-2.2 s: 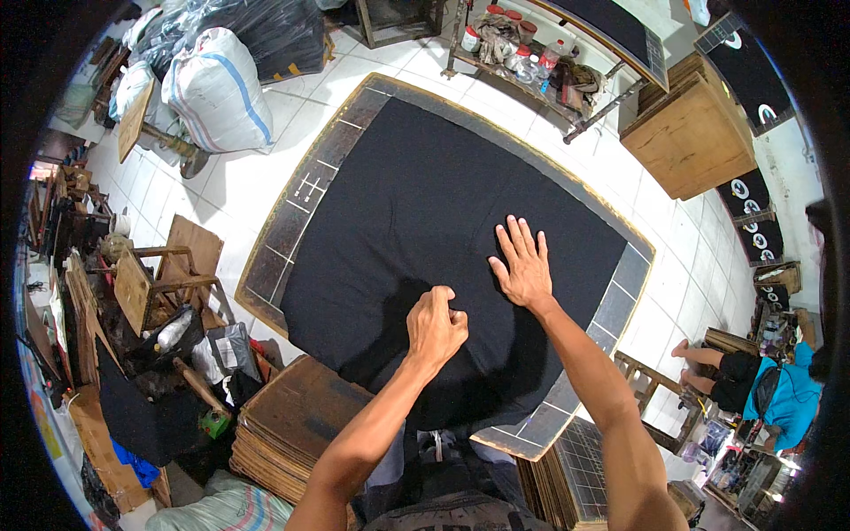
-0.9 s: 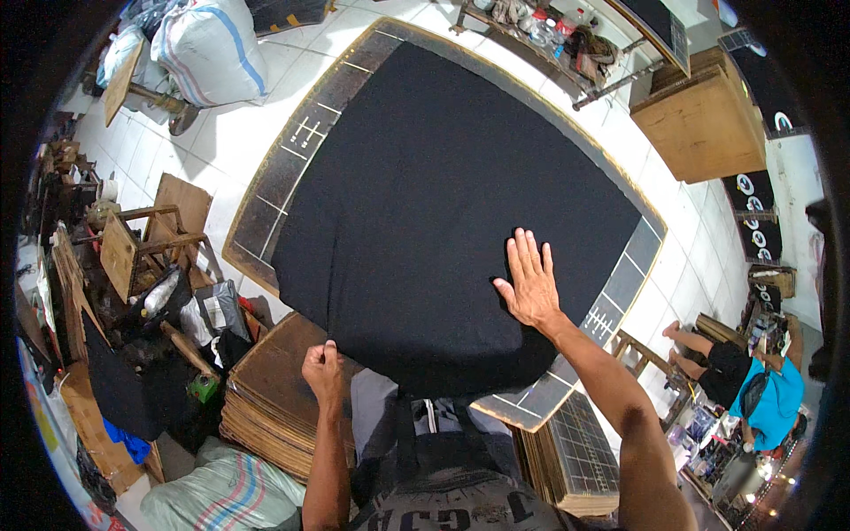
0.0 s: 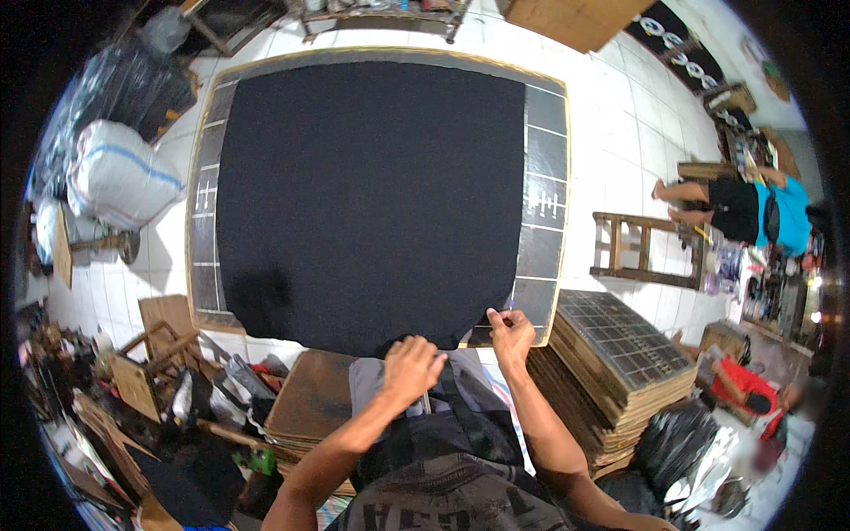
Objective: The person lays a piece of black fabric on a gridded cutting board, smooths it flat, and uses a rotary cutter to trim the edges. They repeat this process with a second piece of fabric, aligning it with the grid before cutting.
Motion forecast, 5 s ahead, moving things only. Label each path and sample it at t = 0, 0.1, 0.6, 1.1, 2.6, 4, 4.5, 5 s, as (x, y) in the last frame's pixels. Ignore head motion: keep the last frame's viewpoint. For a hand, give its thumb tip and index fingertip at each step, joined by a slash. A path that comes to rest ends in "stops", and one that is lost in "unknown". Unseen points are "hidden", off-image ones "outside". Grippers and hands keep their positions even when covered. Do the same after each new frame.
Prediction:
black fabric piece: (372, 199) (374, 199) (381, 195) (383, 194) (358, 200) (339, 180) (333, 183) (333, 176)
left hand: (446, 358)/(432, 355) (457, 360)/(444, 357) (459, 356)/(452, 352) (468, 364)/(464, 359) (298, 342)/(301, 339) (237, 367)/(238, 365) (206, 263)/(207, 260) (211, 260)/(212, 257)
right hand: (494, 313)/(500, 320) (489, 306)/(491, 314) (493, 309)/(500, 306) (496, 307)/(510, 302) (376, 379)/(350, 343) (357, 335)/(334, 297) (345, 317)/(326, 277) (362, 263)/(348, 223)

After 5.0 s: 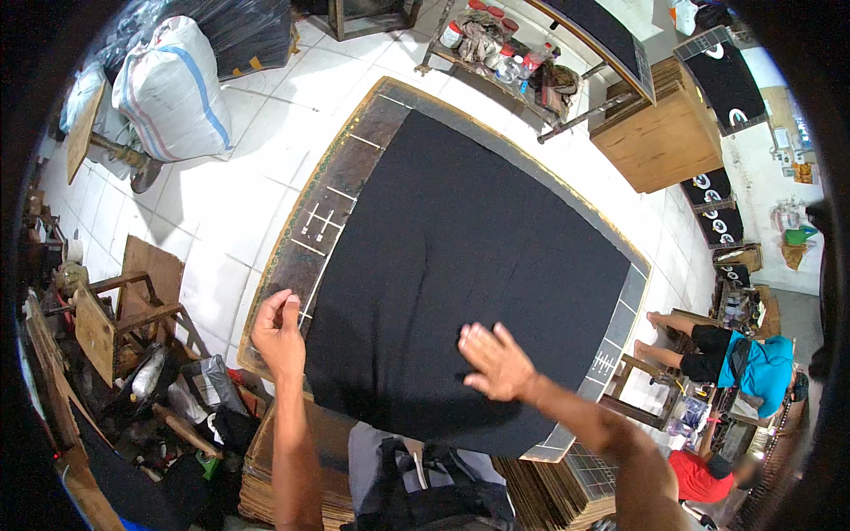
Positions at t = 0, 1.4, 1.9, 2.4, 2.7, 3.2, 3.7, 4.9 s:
left hand: (291, 298)/(290, 293) (353, 239)/(340, 245) (349, 248)/(330, 234) (335, 259)/(321, 243) (365, 254)/(340, 251) (354, 254)/(341, 260) (354, 252)/(339, 250) (355, 243)/(345, 232)
right hand: (465, 375)/(459, 328) (423, 365)/(415, 316) unknown

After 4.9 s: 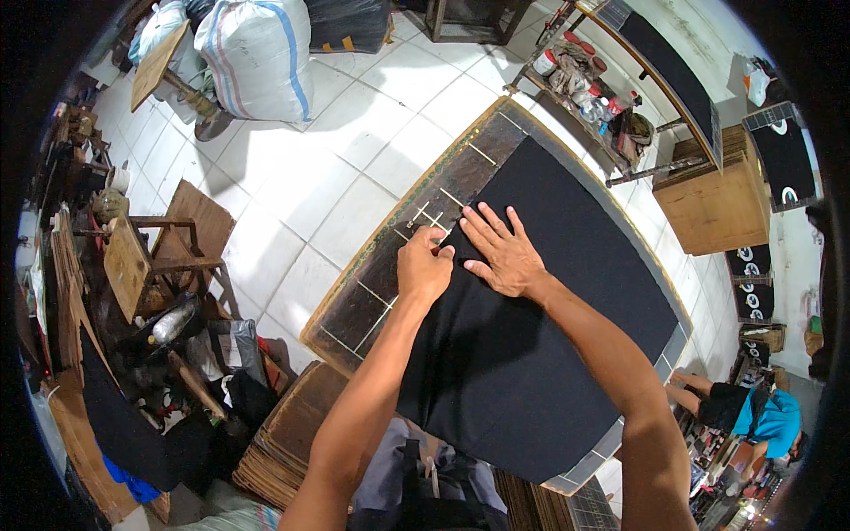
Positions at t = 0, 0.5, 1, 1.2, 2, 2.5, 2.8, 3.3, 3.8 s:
left hand: (450, 248)/(441, 236) (454, 242)/(444, 228) (438, 314)/(427, 274) (404, 328)/(396, 293) (415, 311)/(392, 297) (452, 240)/(436, 223) (442, 260)/(429, 244) (431, 270)/(421, 251) (423, 286)/(414, 265)

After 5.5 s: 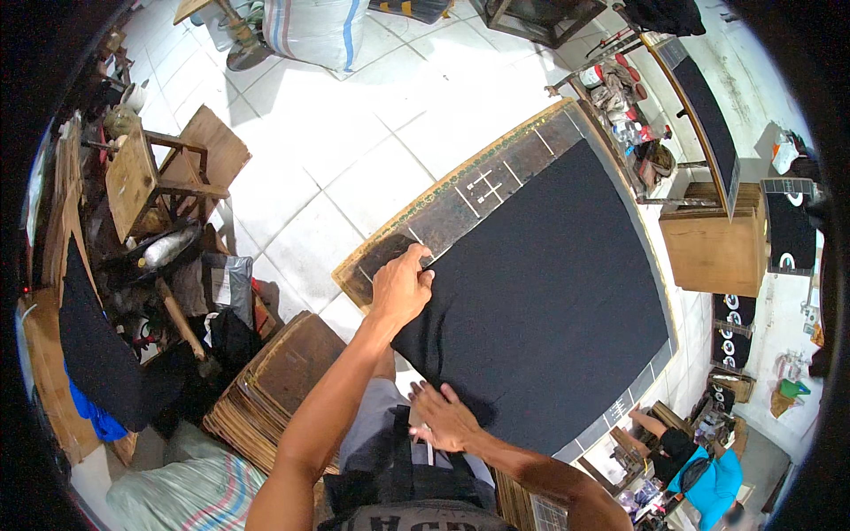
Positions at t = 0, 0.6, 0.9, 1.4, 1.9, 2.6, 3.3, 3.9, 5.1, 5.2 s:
left hand: (428, 274)/(424, 255) (406, 336)/(387, 321) (402, 339)/(391, 339) (394, 318)/(385, 312) (440, 270)/(431, 265) (431, 266)/(429, 251) (419, 283)/(414, 264) (391, 283)/(392, 266) (483, 308)/(462, 262) (482, 309)/(461, 262)

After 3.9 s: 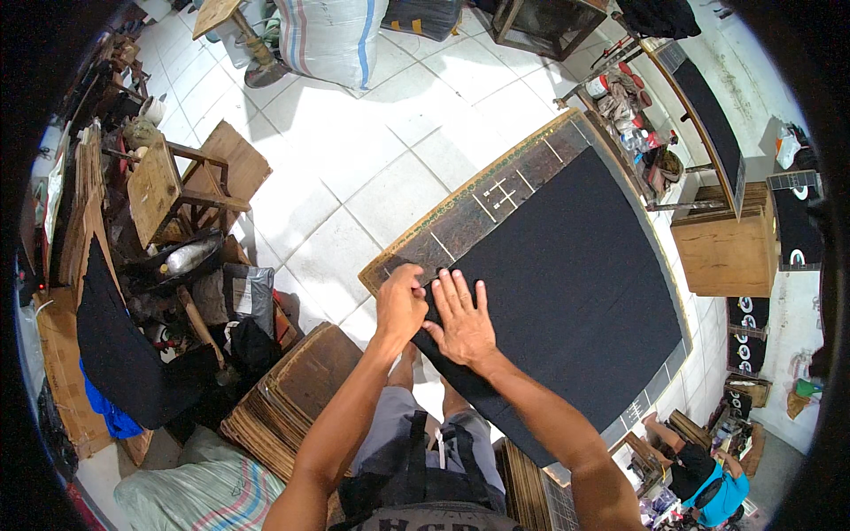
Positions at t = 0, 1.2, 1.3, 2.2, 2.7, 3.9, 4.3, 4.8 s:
left hand: (413, 287)/(414, 271) (501, 311)/(480, 267) (500, 311)/(480, 267) (536, 385)/(540, 342) (561, 389)/(573, 340) (572, 349)/(576, 302) (473, 442)/(480, 411) (420, 372)/(429, 371)

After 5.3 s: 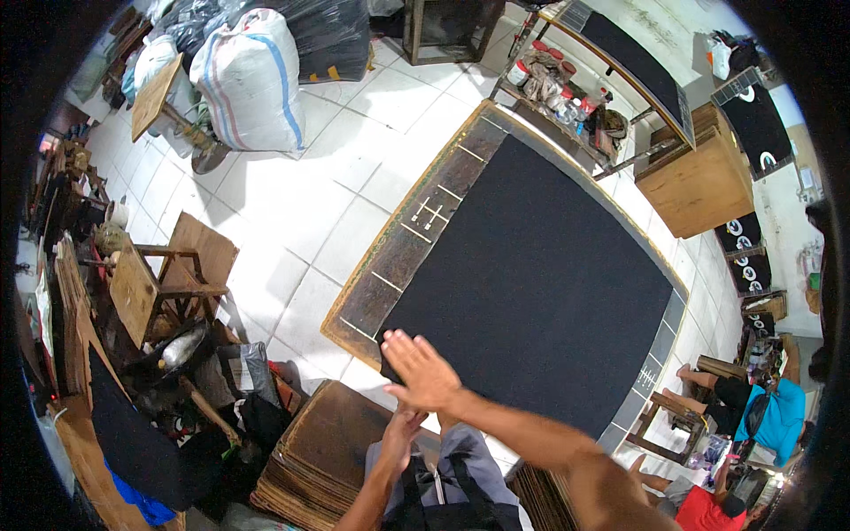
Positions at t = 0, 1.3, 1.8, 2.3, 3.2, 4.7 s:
left hand: (404, 412)/(413, 405) (503, 334)/(494, 290) (550, 238)/(536, 192) (557, 320)/(541, 270) (484, 463)/(491, 441) (515, 428)/(509, 386)
right hand: (397, 373)/(398, 327) (579, 392)/(606, 393) (638, 297)/(658, 289) (573, 262)/(578, 229) (388, 394)/(384, 347) (547, 454)/(573, 441)

